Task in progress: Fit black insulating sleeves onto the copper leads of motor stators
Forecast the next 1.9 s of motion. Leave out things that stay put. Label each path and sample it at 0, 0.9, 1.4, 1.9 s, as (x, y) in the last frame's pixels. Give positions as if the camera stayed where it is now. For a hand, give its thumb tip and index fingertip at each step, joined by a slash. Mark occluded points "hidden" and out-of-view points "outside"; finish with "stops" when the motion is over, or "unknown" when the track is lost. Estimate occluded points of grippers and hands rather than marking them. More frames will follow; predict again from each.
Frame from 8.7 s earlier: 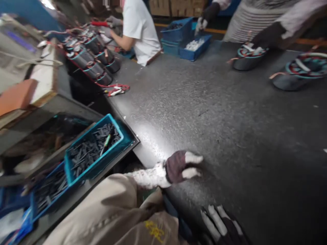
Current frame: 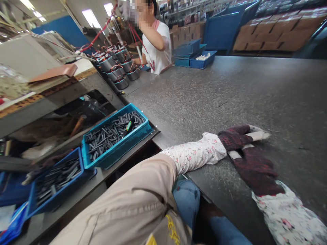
left hand: (265, 144)/(265, 138) (275, 142)/(268, 136) (274, 138)/(270, 136) (277, 139)/(272, 136)

